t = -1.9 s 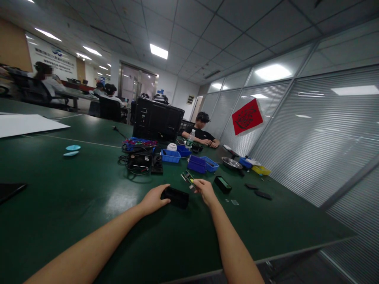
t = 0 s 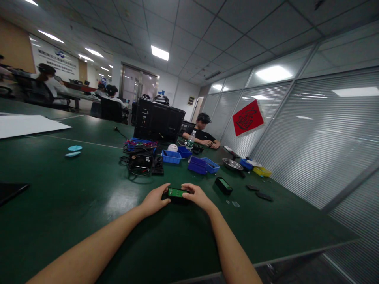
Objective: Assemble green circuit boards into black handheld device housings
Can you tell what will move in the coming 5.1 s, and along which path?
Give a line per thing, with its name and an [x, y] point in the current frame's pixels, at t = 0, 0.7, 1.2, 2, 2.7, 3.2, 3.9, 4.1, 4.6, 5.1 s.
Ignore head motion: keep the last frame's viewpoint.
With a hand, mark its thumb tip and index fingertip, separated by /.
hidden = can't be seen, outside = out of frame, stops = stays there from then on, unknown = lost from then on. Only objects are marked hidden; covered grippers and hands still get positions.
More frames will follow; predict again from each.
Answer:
black device housing: [177, 196] [176, 197] [176, 196] [185, 188] [181, 185] [181, 186] [181, 187] [182, 187] [168, 189] [161, 187]
left hand: [169, 201]/[170, 184] [167, 199]/[165, 201] [171, 210]/[174, 204] [171, 208]/[173, 200] [170, 208]/[173, 201] [169, 207]/[172, 200] [169, 206]/[172, 200] [167, 201]/[171, 194] [168, 192]/[166, 180] [162, 195]/[158, 176]
right hand: [183, 196]/[181, 186] [180, 197]/[179, 198] [180, 196]/[177, 195] [186, 193]/[189, 182] [180, 195]/[184, 186] [182, 192]/[187, 180] [181, 193]/[188, 181] [182, 193]/[188, 181] [168, 198]/[172, 184] [179, 195]/[175, 186]

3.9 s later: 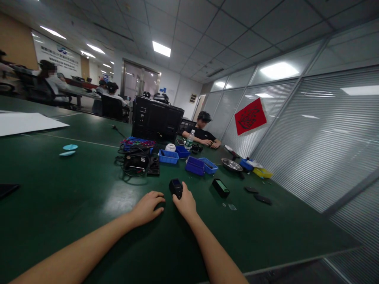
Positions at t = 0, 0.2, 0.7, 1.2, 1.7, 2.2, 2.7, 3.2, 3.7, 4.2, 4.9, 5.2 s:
black device housing: [176, 189] [177, 189] [162, 191] [156, 189] [131, 184] [86, 172] [63, 169] [99, 180] [148, 187] [170, 186] [191, 185] [198, 178]
left hand: [162, 209]/[166, 203] [161, 203]/[165, 196] [162, 195]/[161, 182] [156, 197]/[152, 177] [133, 191]/[123, 173] [93, 176]/[75, 163] [75, 168]/[49, 164] [99, 183]/[97, 173] [152, 192]/[147, 183] [157, 196]/[160, 186] [156, 198]/[158, 189] [155, 198]/[158, 190]
right hand: [175, 195]/[184, 183] [176, 195]/[183, 183] [162, 201]/[167, 186] [174, 197]/[170, 188] [183, 192]/[180, 187] [184, 188]/[181, 185] [187, 190]/[185, 188] [187, 191]/[184, 189] [184, 190]/[182, 189] [171, 194]/[177, 181] [190, 188]/[196, 185] [196, 182]/[203, 180]

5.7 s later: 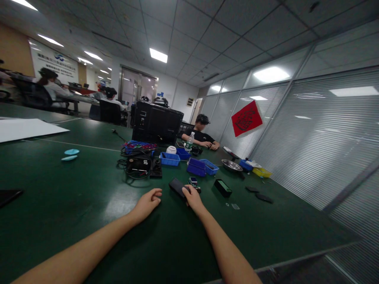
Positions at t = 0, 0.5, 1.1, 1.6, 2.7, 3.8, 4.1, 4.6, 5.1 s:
black device housing: [178, 189] [179, 189] [176, 193] [170, 194] [173, 195] [169, 203] stops
green circuit board: [194, 184] [194, 184] [194, 184] [194, 186] [183, 187] [181, 191] [179, 185] [172, 195] [170, 198]
left hand: [159, 200]/[162, 191] [159, 200]/[162, 191] [160, 200]/[163, 192] [165, 211]/[174, 199] [166, 218]/[178, 205] [162, 210]/[163, 188] stops
right hand: [183, 187]/[182, 188] [179, 196]/[182, 184] [183, 192]/[181, 195] [199, 182]/[198, 184] [186, 192]/[187, 188] [185, 196]/[185, 188] [186, 190]/[184, 184] [179, 201]/[177, 193] [176, 205]/[175, 195]

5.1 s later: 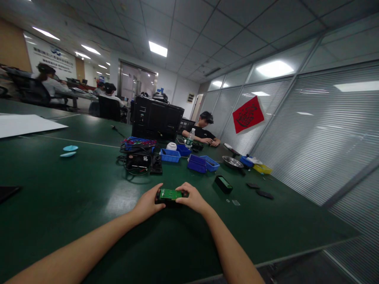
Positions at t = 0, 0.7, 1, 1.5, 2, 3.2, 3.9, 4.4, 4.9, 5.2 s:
black device housing: [171, 198] [171, 195] [187, 185] [182, 186] [171, 189] [142, 193] [83, 176] [85, 174] [118, 189] [145, 189]
green circuit board: [171, 194] [172, 192] [188, 183] [182, 184] [171, 185] [143, 190] [84, 172] [85, 172] [118, 187] [146, 187]
left hand: [163, 206]/[163, 185] [160, 200]/[161, 183] [160, 200]/[161, 183] [160, 201]/[162, 183] [163, 202]/[167, 189] [141, 207]/[137, 204] [83, 184]/[75, 181] [90, 177]/[78, 169] [119, 195]/[114, 181] [148, 197]/[144, 182]
right hand: [176, 201]/[175, 192] [173, 203]/[174, 191] [185, 188]/[191, 182] [177, 191]/[186, 181] [181, 182]/[177, 183] [184, 180]/[183, 179] [182, 182]/[181, 181] [181, 183]/[179, 182] [178, 184]/[176, 184] [177, 185]/[174, 184]

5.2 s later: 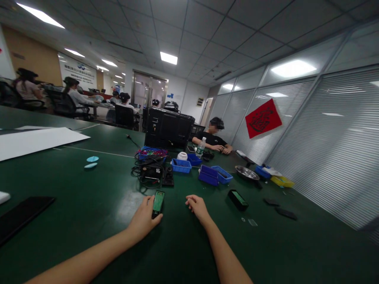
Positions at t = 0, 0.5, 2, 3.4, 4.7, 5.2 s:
black device housing: [158, 204] [179, 203] [195, 197] [218, 198] [190, 193] [178, 204]
green circuit board: [158, 202] [179, 201] hidden hidden [209, 197] [209, 197]
left hand: [161, 214]/[156, 196] [169, 218]/[177, 208] [169, 222]/[175, 220] [169, 222]/[175, 220] [169, 220]/[175, 212] [167, 212]/[167, 195]
right hand: [188, 200]/[185, 199] [175, 205]/[182, 196] [197, 203]/[202, 192] [215, 198]/[222, 201] [197, 192]/[191, 195] [189, 198]/[185, 208]

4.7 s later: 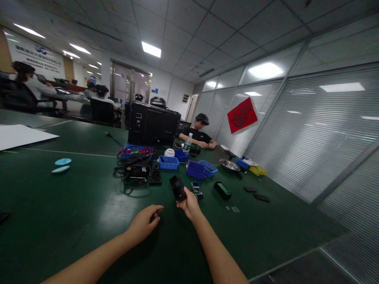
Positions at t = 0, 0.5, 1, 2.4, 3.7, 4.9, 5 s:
black device housing: [178, 189] [166, 201] [162, 202] [168, 214] stops
green circuit board: [197, 191] [197, 191] [197, 191] [188, 192] [182, 199] [171, 203] [171, 205]
left hand: [158, 219]/[164, 209] [156, 211]/[155, 194] [149, 212]/[152, 193] [157, 219]/[160, 196] [157, 220]/[161, 200] [157, 220]/[161, 203] [157, 220]/[160, 203]
right hand: [185, 187]/[180, 191] [177, 194]/[174, 204] [158, 211]/[165, 189] [188, 195]/[193, 188] [184, 207]/[186, 197] [176, 209]/[175, 201] [176, 211]/[174, 202]

